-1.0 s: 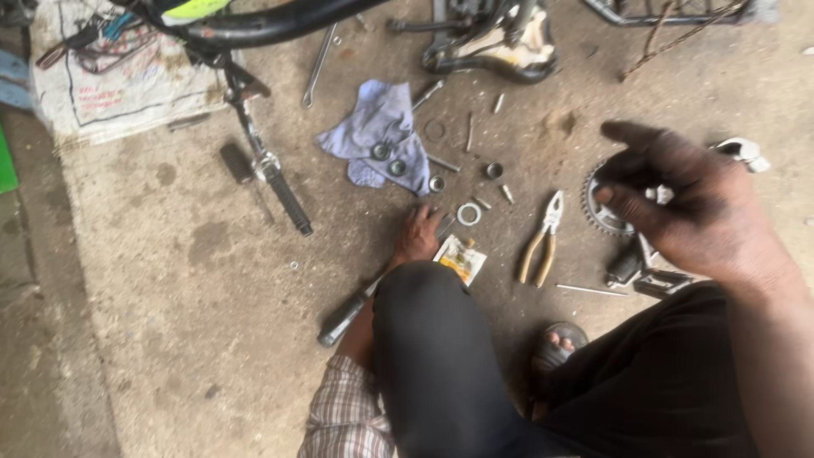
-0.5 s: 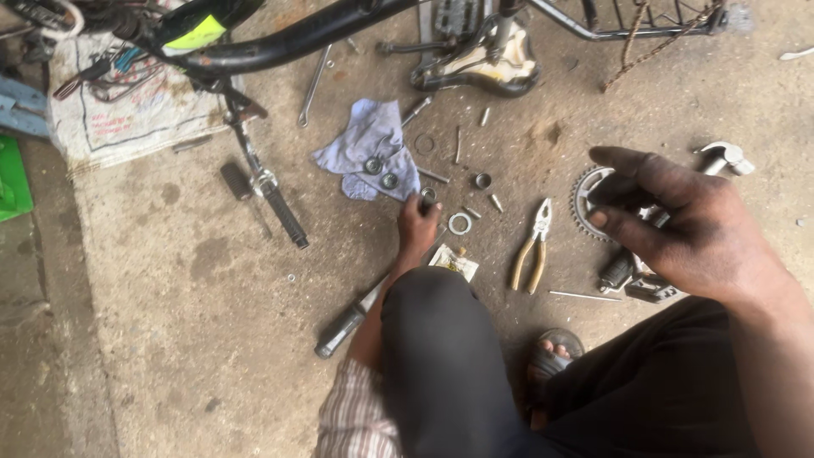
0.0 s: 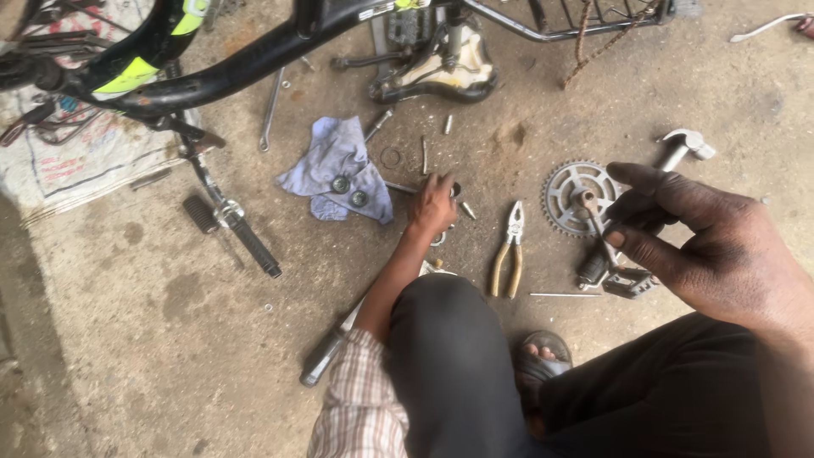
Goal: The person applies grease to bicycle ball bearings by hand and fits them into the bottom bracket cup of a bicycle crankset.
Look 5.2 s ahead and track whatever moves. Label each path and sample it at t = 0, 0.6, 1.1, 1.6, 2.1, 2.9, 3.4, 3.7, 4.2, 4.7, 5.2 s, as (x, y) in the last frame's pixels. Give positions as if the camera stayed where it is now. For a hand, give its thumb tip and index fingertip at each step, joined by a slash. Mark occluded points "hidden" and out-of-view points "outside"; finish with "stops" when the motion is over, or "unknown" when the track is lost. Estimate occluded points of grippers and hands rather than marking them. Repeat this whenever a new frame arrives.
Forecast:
yellow and white grease packet: (436, 268) (436, 268) (436, 268) (411, 313) (422, 289) (459, 178) (455, 188) (455, 185) (452, 182) (446, 181) (441, 168)
shiny steel bearing cup: hidden hidden (527, 146) (529, 77) stops
dark steel bearing cup: (454, 190) hidden hidden (626, 174) stops
left hand: (448, 201)/(449, 178) (473, 217)/(460, 197) (400, 209)/(396, 205) (444, 286)/(447, 279) (428, 296)/(405, 268) (460, 189)/(456, 170) (446, 204)/(439, 187) (447, 201)/(440, 189) (440, 199)/(433, 188) (435, 198)/(429, 191) (430, 187)/(424, 169)
right hand: (619, 244)/(615, 176) (630, 258)/(629, 198) (680, 231)/(687, 185) (533, 280)/(520, 269) (527, 278)/(519, 271) (589, 166)/(580, 138) (511, 181)/(518, 173) (482, 226)/(481, 189) (479, 190)/(485, 181) (492, 196)/(475, 177) (478, 180)/(471, 163)

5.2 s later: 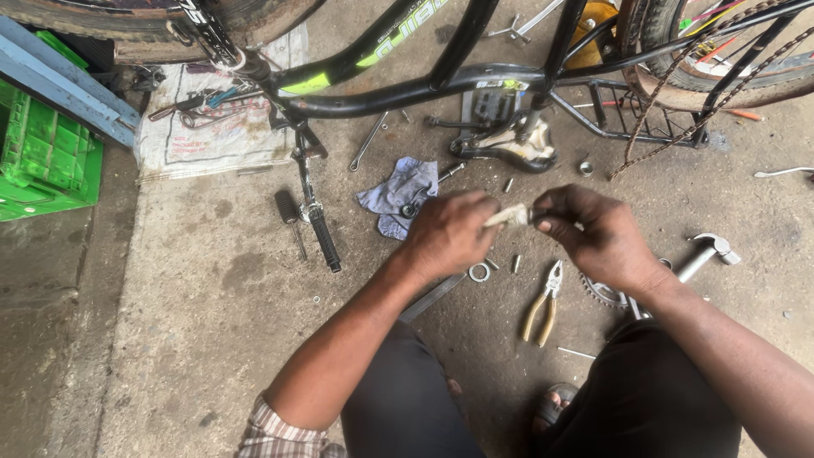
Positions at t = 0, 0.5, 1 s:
yellow and white grease packet: (505, 218) (365, 291) (371, 270)
left hand: (496, 227)/(492, 214) (359, 265)/(359, 263) (398, 243)/(392, 228)
right hand: (540, 226)/(536, 212) (607, 293)/(611, 282) (522, 352)/(513, 330)

